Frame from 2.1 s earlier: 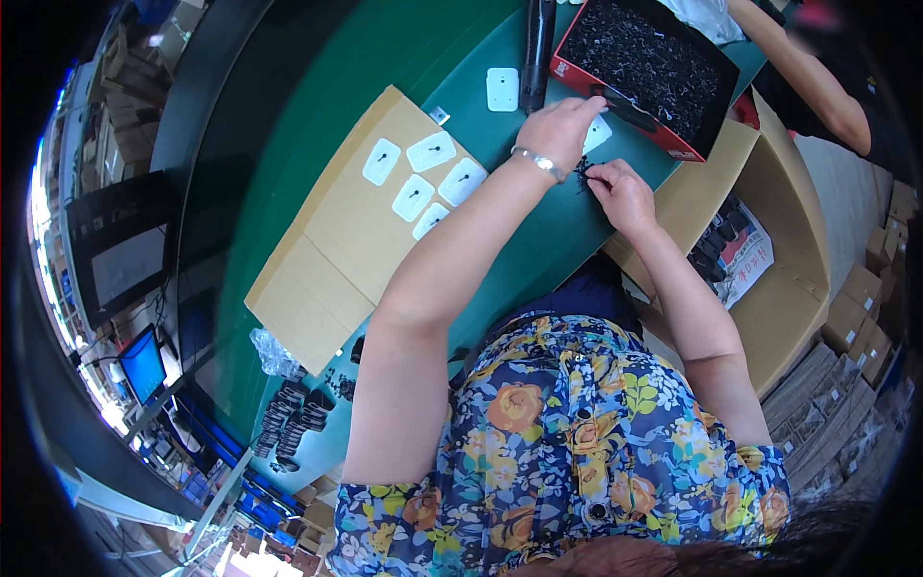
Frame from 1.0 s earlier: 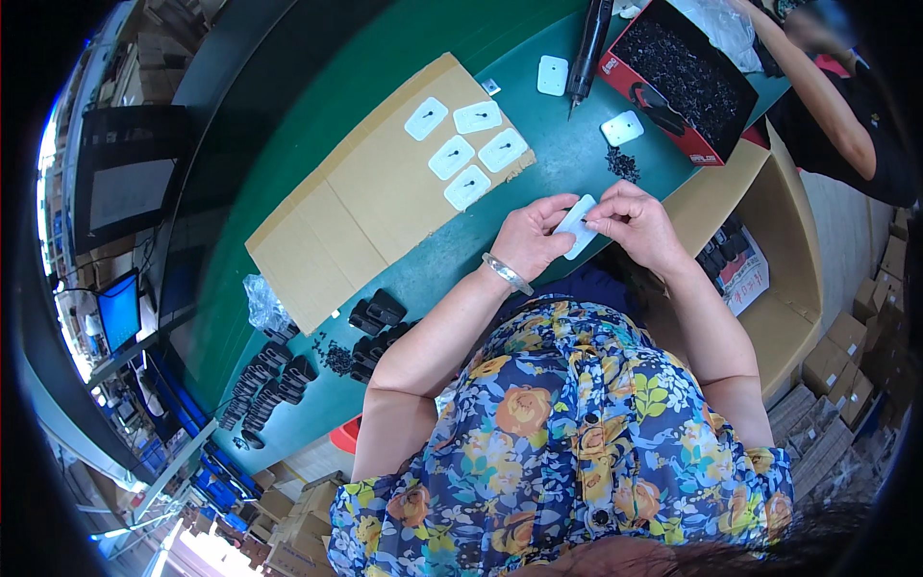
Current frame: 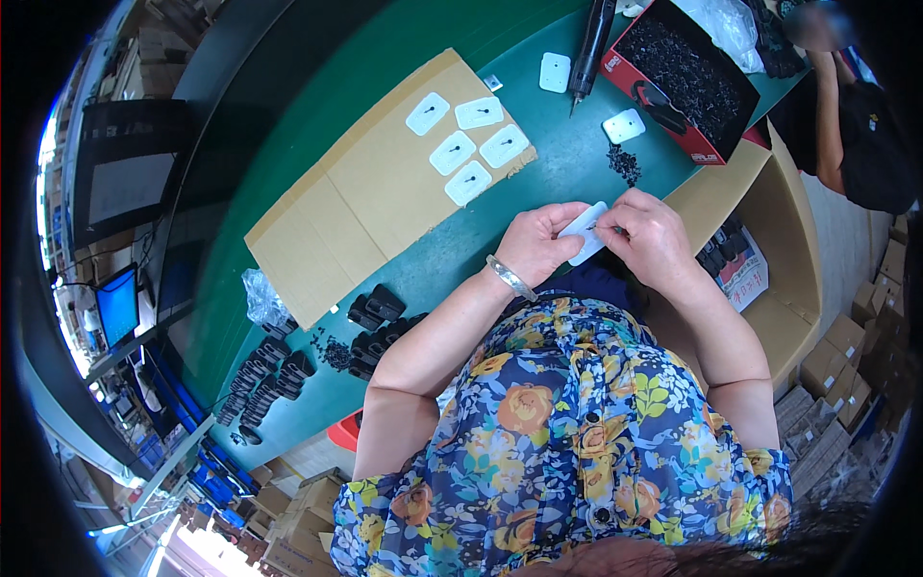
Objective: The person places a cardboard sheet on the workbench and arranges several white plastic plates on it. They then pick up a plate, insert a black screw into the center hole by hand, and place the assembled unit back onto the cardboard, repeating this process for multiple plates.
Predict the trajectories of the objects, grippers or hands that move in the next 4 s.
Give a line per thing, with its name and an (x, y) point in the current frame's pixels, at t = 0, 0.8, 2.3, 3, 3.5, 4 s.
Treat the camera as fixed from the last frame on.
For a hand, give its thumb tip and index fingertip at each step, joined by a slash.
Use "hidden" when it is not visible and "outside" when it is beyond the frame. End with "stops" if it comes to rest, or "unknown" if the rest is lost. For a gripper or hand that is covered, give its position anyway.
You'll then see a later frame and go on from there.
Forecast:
white plastic plate: (584, 232) (576, 223) (447, 89) stops
white plastic plate: (623, 125) (623, 125) (632, 124) (570, 164) (548, 187) (538, 195)
small black screw: (593, 228) (581, 223) (449, 88) stops
left hand: (592, 243)/(601, 212) (580, 228)/(587, 205) (614, 146)/(617, 122) (567, 173)/(565, 161) (549, 197)/(551, 175) (546, 199)/(546, 180)
right hand: (617, 230)/(619, 229) (605, 227)/(610, 219) (658, 173)/(658, 168) (611, 169)/(618, 163) (620, 159)/(622, 159) (616, 155)/(615, 159)

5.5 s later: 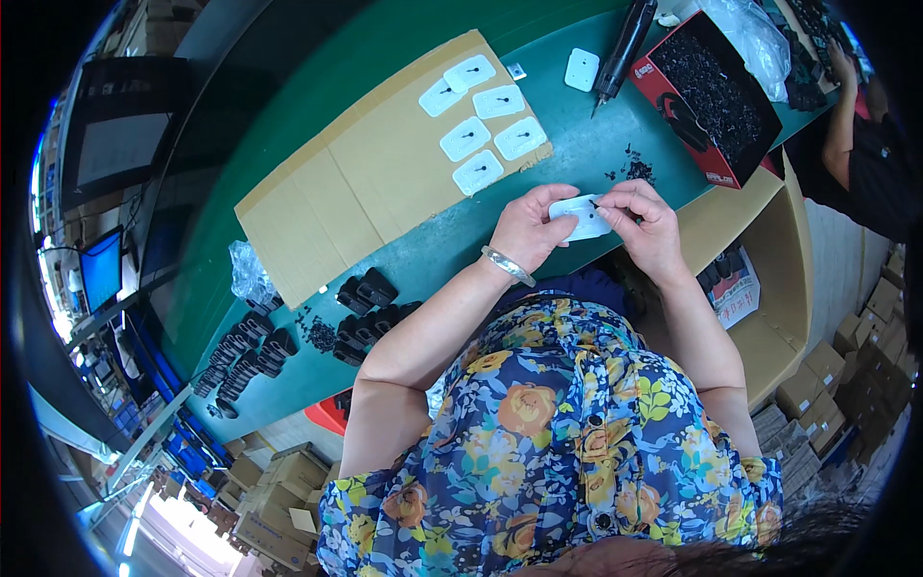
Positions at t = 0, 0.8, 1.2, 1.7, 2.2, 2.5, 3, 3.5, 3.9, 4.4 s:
white plastic plate: (580, 218) (585, 234) (580, 232) (581, 234) (547, 223) (515, 198) (462, 126) (465, 134) (468, 141) (468, 141)
white plastic plate: (581, 69) (581, 69) (581, 69) (581, 69) (581, 69) (581, 69) (581, 69) (571, 71) (560, 158) (564, 200)
small black screw: (594, 211) (593, 234) (592, 236) (590, 237) (552, 224) (519, 199) (502, 176) (484, 154) (471, 138) (471, 138)
left hand: (582, 218)/(583, 195) (585, 233)/(592, 213) (584, 231)/(586, 212) (579, 235)/(585, 213) (555, 224)/(551, 199) (520, 218)/(509, 175) (505, 132)/(490, 100) (576, 81)/(567, 49) (560, 171)/(557, 158) (561, 211)/(550, 177)
right hand: (610, 214)/(608, 204) (619, 238)/(616, 232) (613, 232)/(612, 218) (603, 237)/(602, 225) (581, 216)/(571, 208) (542, 192)/(534, 188) (646, 184)/(642, 181) (623, 192)/(625, 182) (615, 180)/(618, 182) (629, 193)/(630, 191)

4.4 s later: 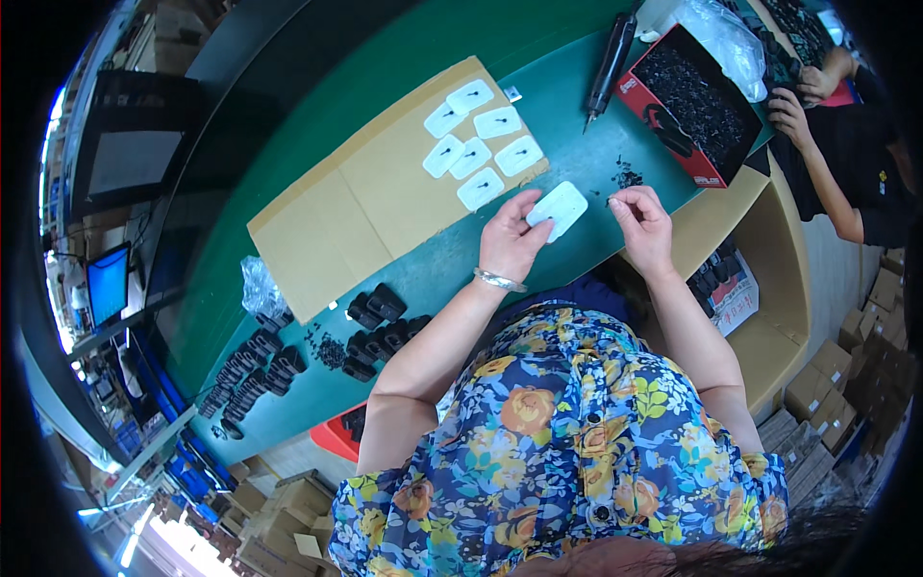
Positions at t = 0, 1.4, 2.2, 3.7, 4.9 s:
white plastic plate: (557, 212) (555, 220) (558, 223) (539, 223) (460, 167)
small black screw: (607, 201) (574, 221) (567, 226) (543, 229) hidden
left hand: (555, 224)/(544, 193) (555, 220)/(554, 200) (565, 231)/(563, 211) (553, 229)/(551, 214) (506, 288)/(502, 282)
right hand: (619, 203)/(620, 201) (588, 222)/(588, 220) (586, 225)/(586, 220) (570, 227)/(583, 231) (537, 136)/(534, 124)

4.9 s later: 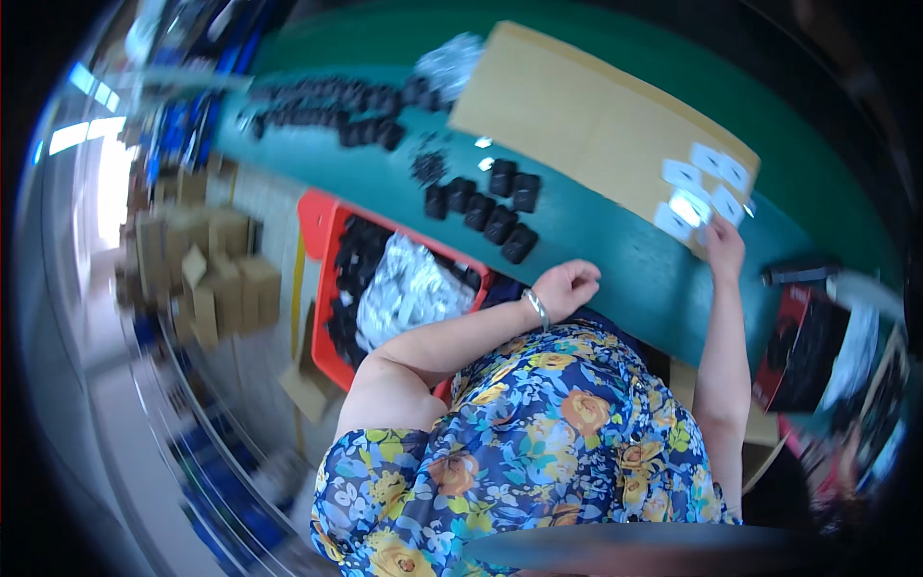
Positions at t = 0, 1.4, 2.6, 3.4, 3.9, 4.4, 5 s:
white plastic plate: hidden hidden hidden hidden (667, 283) (675, 264) (687, 280)
bunch of white plastic plates: hidden hidden (473, 257) (664, 251) (641, 267) (660, 293) (660, 293)
clear bag of white plates: (411, 293) (481, 265) (488, 247) (446, 255) (446, 255) hidden hidden
left hand: (601, 285)/(602, 277) (532, 283)/(543, 257) (490, 264)/(472, 236) (655, 249)/(664, 215) (612, 267)/(636, 228) (664, 275)/(666, 274) (668, 288)/(678, 273)
right hand: (717, 226)/(722, 217) (581, 265)/(582, 260) (523, 276)/(512, 247) (659, 277)/(670, 254) (662, 300)/(661, 288) (674, 298)/(676, 293) (711, 313)/(713, 311)

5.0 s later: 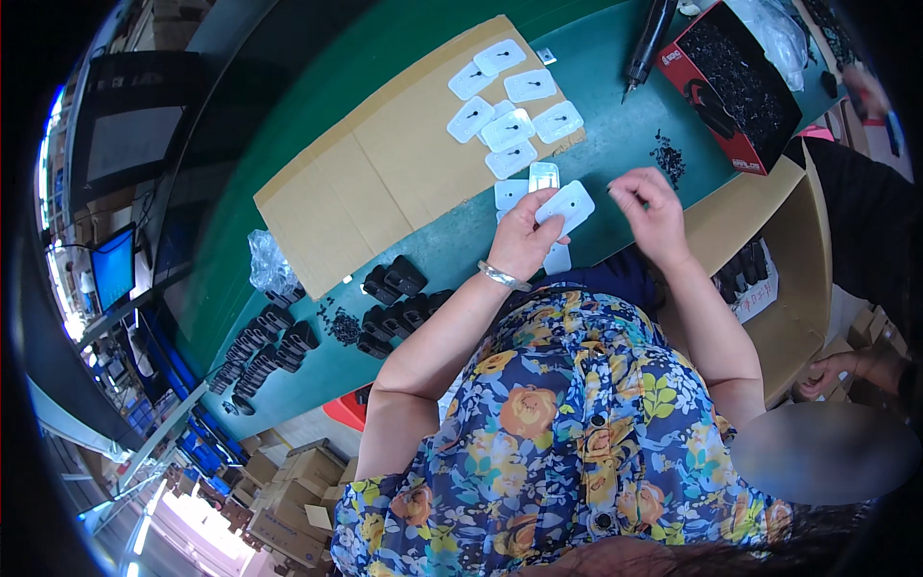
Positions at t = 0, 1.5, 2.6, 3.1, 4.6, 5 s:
white plastic plate: (564, 208) (546, 201) (453, 183) stops
white plastic plate: (544, 177) (544, 177) (545, 184) (557, 180) (554, 215) (557, 217)
small black screw: (610, 189) (556, 202) (456, 181) stops
small black screw: hidden hidden hidden (562, 189) (560, 217) (561, 217)
left hand: (569, 219)/(568, 194) (552, 207)/(549, 192) (555, 215)/(543, 174) (565, 200)/(564, 185) (560, 219)/(560, 201) (566, 219)/(561, 202)
right hand: (624, 191)/(624, 187) (572, 199)/(572, 185) (638, 172)/(640, 171) (579, 193)/(579, 190) (588, 223)/(589, 223) (590, 223)/(591, 225)

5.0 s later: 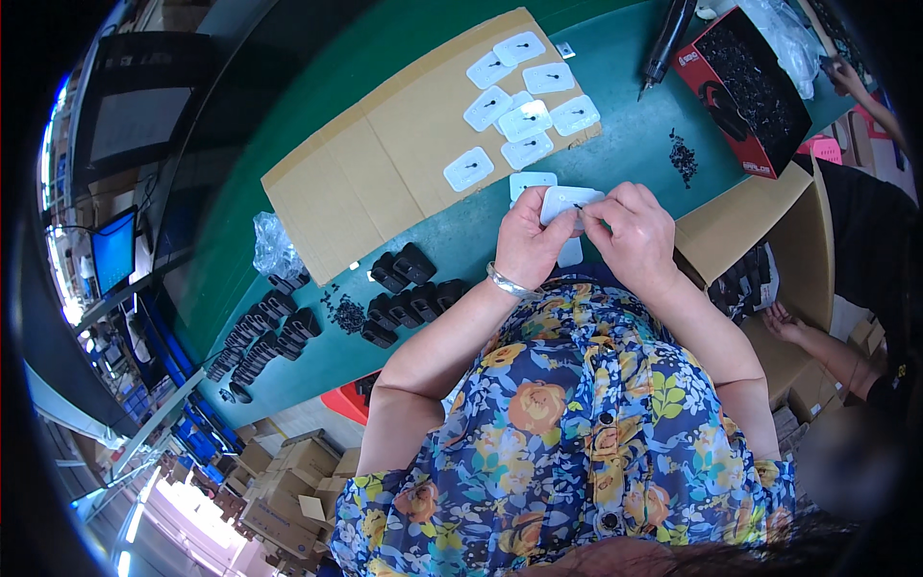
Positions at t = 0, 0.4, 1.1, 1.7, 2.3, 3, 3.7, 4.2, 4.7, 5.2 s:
white plastic plate: (573, 208) (568, 209) (537, 191) (432, 152) stops
white plastic plate: (532, 183) (532, 183) (532, 183) (532, 183) (537, 183) (559, 194) (577, 203) (577, 211) stops
small black screw: (578, 208) (575, 212) (544, 191) (436, 149) stops
small black screw: hidden hidden hidden hidden hidden (607, 187) (591, 207) (591, 215) (588, 217) (584, 216)
left hand: (581, 211)/(576, 194) (578, 211)/(574, 194) (534, 191)/(535, 177) (432, 159)/(425, 153) (568, 220)/(559, 186) (559, 190)/(560, 186) (585, 208)/(570, 187) (588, 218)/(581, 191) stops
right hand: (605, 216)/(607, 218) (601, 220)/(606, 216) (562, 197)/(559, 183) (666, 157)/(667, 153) (680, 135)/(684, 134) (625, 187)/(615, 181) (610, 217)/(609, 206) (613, 223)/(615, 215) (612, 224)/(615, 212) (604, 224)/(601, 204)

